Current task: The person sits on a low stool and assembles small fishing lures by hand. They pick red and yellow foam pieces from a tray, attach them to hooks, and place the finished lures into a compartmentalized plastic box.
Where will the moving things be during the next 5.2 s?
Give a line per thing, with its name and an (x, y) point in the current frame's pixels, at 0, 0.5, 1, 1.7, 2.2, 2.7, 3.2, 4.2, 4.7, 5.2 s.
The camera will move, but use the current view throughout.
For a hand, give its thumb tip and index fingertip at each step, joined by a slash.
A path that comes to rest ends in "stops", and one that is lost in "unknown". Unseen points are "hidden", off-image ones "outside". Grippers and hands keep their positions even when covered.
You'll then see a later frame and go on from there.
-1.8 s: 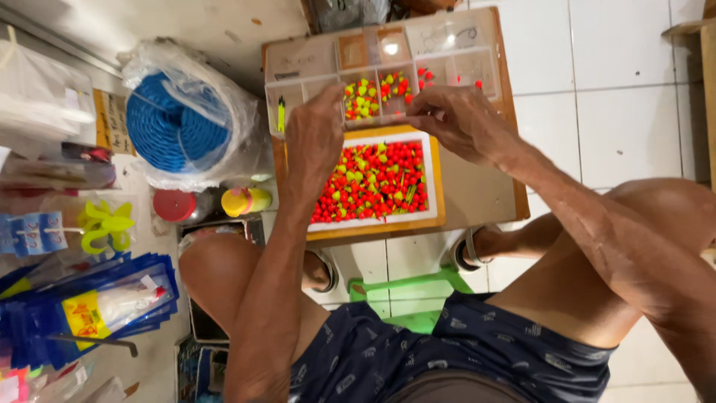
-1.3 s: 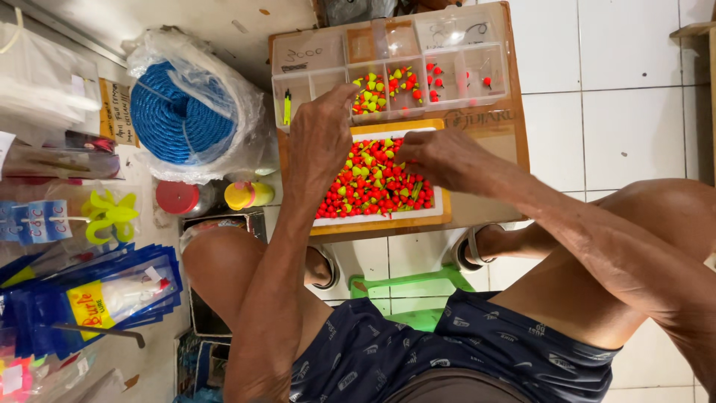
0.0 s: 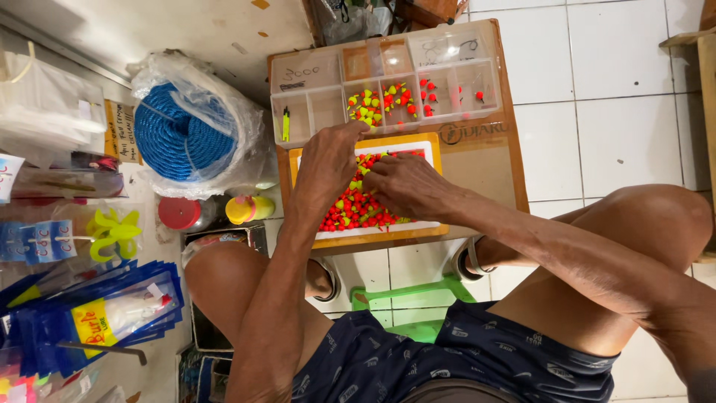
yellow foam float: hidden (385, 145) (384, 141) (359, 124) (363, 131) (367, 134) (384, 144) hidden hidden hidden
yellow foam float: hidden hidden hidden hidden hidden (386, 167) (390, 136) (409, 100) (397, 107) (386, 110)
left hand: (349, 140)/(370, 132) (371, 136)/(389, 120) (378, 128)/(387, 122) (351, 110)/(360, 106) (356, 116)/(366, 113) (361, 119)/(372, 113) (380, 132)/(390, 120) (351, 123)/(370, 97) (329, 110)/(350, 87) (335, 106)/(349, 86)
right hand: (375, 196)/(371, 188) (380, 153)/(388, 138) (385, 139)/(386, 128) (394, 166)/(388, 159) (406, 186)/(383, 201) (392, 169)/(387, 165) (395, 145)/(394, 142) (414, 108)/(412, 106) (404, 115)/(401, 112) (396, 115)/(397, 115)

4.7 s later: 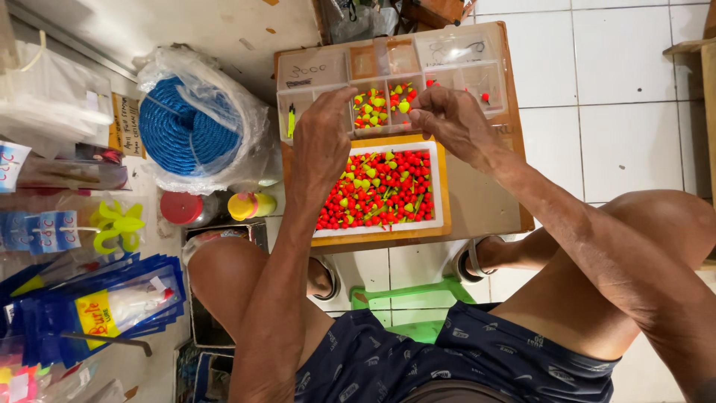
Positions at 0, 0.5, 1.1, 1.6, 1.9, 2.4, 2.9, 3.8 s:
yellow foam float: (404, 106) (393, 110) (416, 74) (388, 106) hidden hidden hidden hidden
left hand: (336, 108)/(357, 85) (342, 104)/(357, 84) (351, 106)/(353, 99) (351, 108)/(354, 101) (349, 111)/(351, 104) (350, 119)/(352, 109) (357, 124)/(360, 114) (408, 138)/(419, 137)
right hand: (411, 114)/(408, 111) (403, 115)/(403, 114) (420, 83)/(422, 91) (395, 111)/(400, 123) (397, 108)/(397, 109) (400, 192)/(400, 192) (415, 200)/(407, 205) (416, 148)/(416, 144)

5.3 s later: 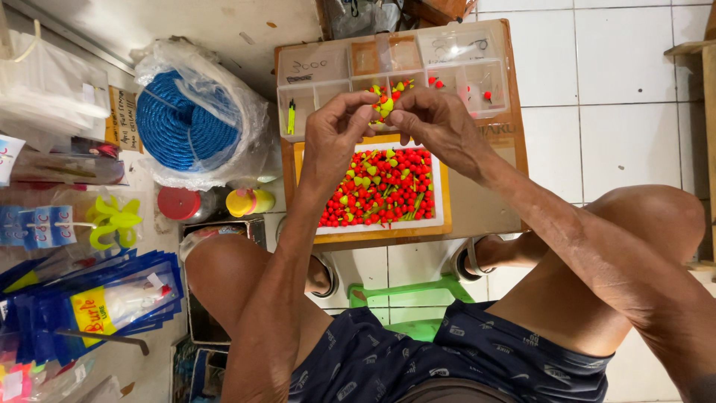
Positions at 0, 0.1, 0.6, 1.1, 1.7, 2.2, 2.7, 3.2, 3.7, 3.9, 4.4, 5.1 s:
yellow and red foam float: (386, 106) (384, 107) (368, 99) (348, 92) (356, 96) (372, 112) (366, 104) hidden hidden hidden hidden hidden
yellow foam float: hidden hidden hidden hidden (375, 162) (392, 129) (424, 87) (422, 91) (386, 115) (360, 97) stops
left hand: (369, 107)/(377, 97) (377, 112)/(380, 97) (372, 107)/(370, 98) (353, 100)/(353, 93) (357, 103)/(360, 93) (367, 112)/(375, 98) (366, 110)/(372, 95) (361, 99)/(364, 73) (384, 111)/(392, 98) (354, 93)/(366, 92) (355, 98)/(367, 97) (351, 94)/(362, 89)
right hand: (394, 115)/(394, 119) (389, 118)/(391, 121) (382, 134)/(387, 136) (375, 179)/(368, 173) (378, 171)/(373, 160) (397, 132)/(382, 131) (425, 95)/(413, 95) (423, 99)/(423, 115) (392, 117)/(385, 137) (371, 170)/(371, 164) (365, 177)/(360, 177) (383, 154)/(366, 150)

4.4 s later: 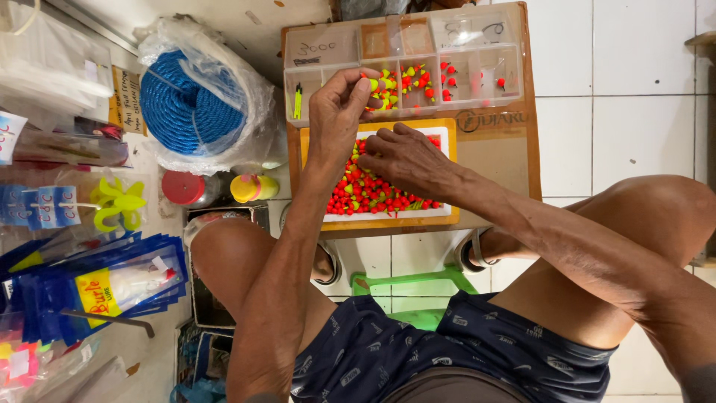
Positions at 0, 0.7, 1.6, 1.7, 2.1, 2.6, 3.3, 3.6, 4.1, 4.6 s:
yellow foam float: (373, 84) (369, 84) (372, 85) (375, 85) (402, 106) (400, 107) (354, 79) (366, 88) (390, 109) (402, 100)
yellow foam float: hidden (392, 134) (418, 128) (425, 129) (420, 111) (417, 101) (395, 83) hidden hidden hidden
left hand: (366, 80)/(378, 79) (362, 76)/(373, 71) (365, 78)/(378, 72) (370, 78)/(383, 72) (398, 98)/(412, 90) (392, 101)/(409, 88) (345, 74)/(359, 66) (362, 79)/(375, 75) (378, 101)/(391, 92) (345, 89)/(359, 72)
right hand: (373, 164)/(368, 163) (394, 139)/(377, 135) (426, 134)/(403, 135) (433, 135)/(408, 134) (429, 123)/(410, 102) (423, 114)/(416, 92) (406, 88)/(400, 74) (404, 101)/(393, 91) (401, 109)/(395, 107) (412, 94)/(412, 104)

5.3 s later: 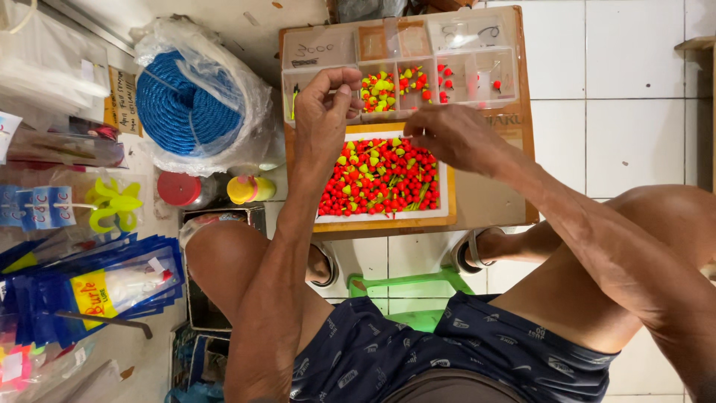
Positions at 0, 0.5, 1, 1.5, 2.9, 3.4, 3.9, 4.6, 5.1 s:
red foam float: hidden hidden hidden hidden hidden hidden (416, 116) (441, 93) (434, 100)
red foam float: hidden hidden hidden hidden hidden hidden hidden (413, 117) (393, 130)
left hand: (345, 88)/(360, 76) (355, 93)/(370, 84) (353, 92)/(369, 86) (352, 94)/(368, 88) (358, 96)/(375, 88) (359, 97)/(376, 89) (385, 116)/(404, 106) (410, 128)/(425, 114) (410, 130)/(425, 112)
right hand: (413, 140)/(411, 137) (418, 157)/(418, 149) (465, 86)/(463, 84) (482, 79)/(470, 78) (401, 165)/(405, 155) (401, 167)/(401, 155) (416, 122)/(411, 108) (439, 99)/(436, 86) (436, 105)/(424, 98)

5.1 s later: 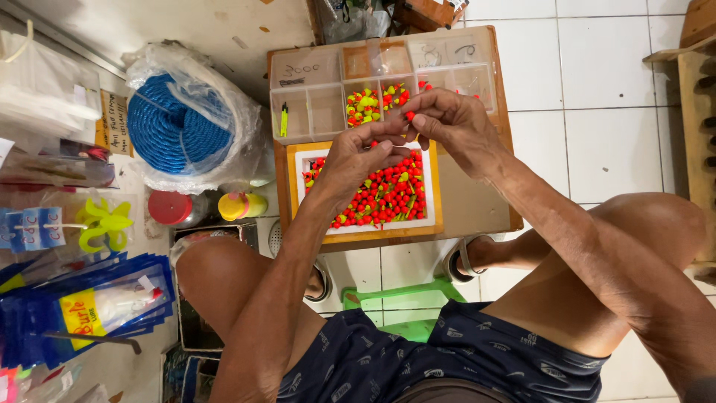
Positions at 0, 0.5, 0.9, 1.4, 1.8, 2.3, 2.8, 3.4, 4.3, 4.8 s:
red foam float: (409, 115) (483, 75) (486, 83) (467, 83) stops
red foam float: (375, 144) hidden hidden hidden (406, 150) (431, 118) (451, 91) hidden hidden hidden
left hand: (391, 144)/(405, 126) (376, 124)/(386, 139) (366, 131)/(387, 120) (401, 142)/(401, 129) (402, 139)/(405, 115) (376, 123)/(382, 115) (362, 118)/(376, 115) (355, 111)/(372, 108) (359, 117)/(372, 110) (374, 133)/(392, 126)
right hand: (413, 120)/(402, 113) (497, 78)/(482, 77) (502, 79)/(487, 78) (405, 165)/(392, 159) (402, 153)/(395, 145) (430, 103)/(424, 94) (465, 91)/(451, 88) (454, 99)/(436, 96) (400, 186)/(394, 179) (399, 147)/(389, 157)

